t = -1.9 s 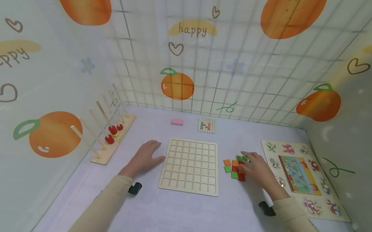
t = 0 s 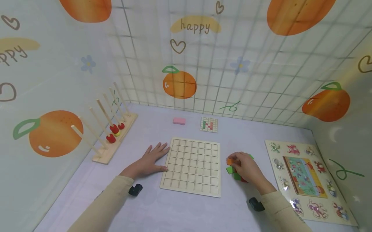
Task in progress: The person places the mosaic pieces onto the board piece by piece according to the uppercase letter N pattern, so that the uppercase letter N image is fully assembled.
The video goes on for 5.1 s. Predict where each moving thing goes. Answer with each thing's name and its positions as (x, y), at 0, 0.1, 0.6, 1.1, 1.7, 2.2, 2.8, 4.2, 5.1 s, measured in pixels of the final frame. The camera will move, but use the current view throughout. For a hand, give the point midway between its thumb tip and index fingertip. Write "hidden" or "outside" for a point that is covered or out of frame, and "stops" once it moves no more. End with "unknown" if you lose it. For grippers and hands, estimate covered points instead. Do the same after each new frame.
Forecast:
orange square mosaic tile: (230, 162) (230, 162) (228, 161) (220, 158) (206, 157) (201, 157) stops
right hand: (229, 162) (229, 161) (227, 160) (220, 156) (206, 156) (201, 156) (199, 158) (204, 157) (231, 164)

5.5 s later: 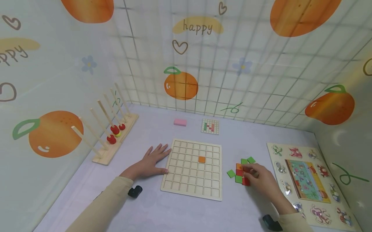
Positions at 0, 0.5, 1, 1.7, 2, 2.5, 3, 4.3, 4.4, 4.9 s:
orange square mosaic tile: hidden (246, 174) (247, 174) (248, 174) (247, 173) (243, 170) (234, 167) (202, 166) stops
right hand: (242, 171) (244, 172) (244, 174) (245, 174) (245, 172) (242, 168) (232, 167) (202, 166) stops

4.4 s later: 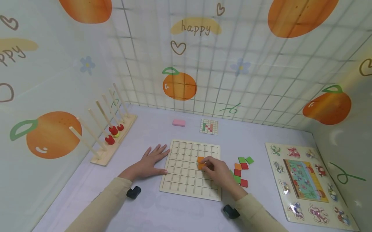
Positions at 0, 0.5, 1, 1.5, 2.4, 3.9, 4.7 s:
right hand: (199, 166) (199, 167) (199, 168) (198, 167) (201, 167) (235, 165) (236, 164)

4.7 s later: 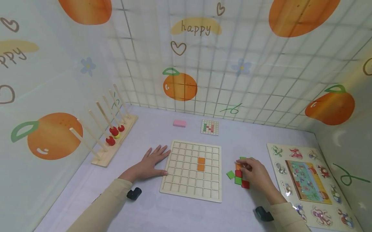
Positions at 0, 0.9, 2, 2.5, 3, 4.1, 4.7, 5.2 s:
orange square mosaic tile: (238, 167) (238, 166) (225, 169) (210, 174) (203, 175) (200, 175) stops
right hand: (237, 165) (236, 166) (224, 168) (209, 173) (201, 174) (198, 176) (199, 176) (207, 176)

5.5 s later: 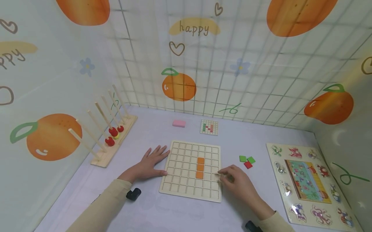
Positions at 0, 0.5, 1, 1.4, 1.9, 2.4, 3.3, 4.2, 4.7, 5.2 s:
red square mosaic tile: (245, 184) (245, 183) (245, 182) (246, 176) (245, 174) (234, 173) (209, 176) (199, 183) stops
right hand: (217, 177) (235, 179) (242, 181) (243, 176) (243, 173) (233, 172) (207, 176) (198, 183) stops

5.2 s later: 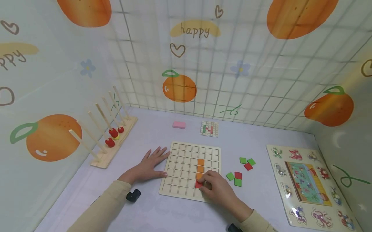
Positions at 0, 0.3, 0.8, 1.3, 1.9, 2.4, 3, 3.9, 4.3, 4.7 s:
right hand: (197, 186) (197, 186) (198, 185) (205, 183) (220, 179) (233, 175) (236, 174) (237, 172) (237, 171) (235, 169)

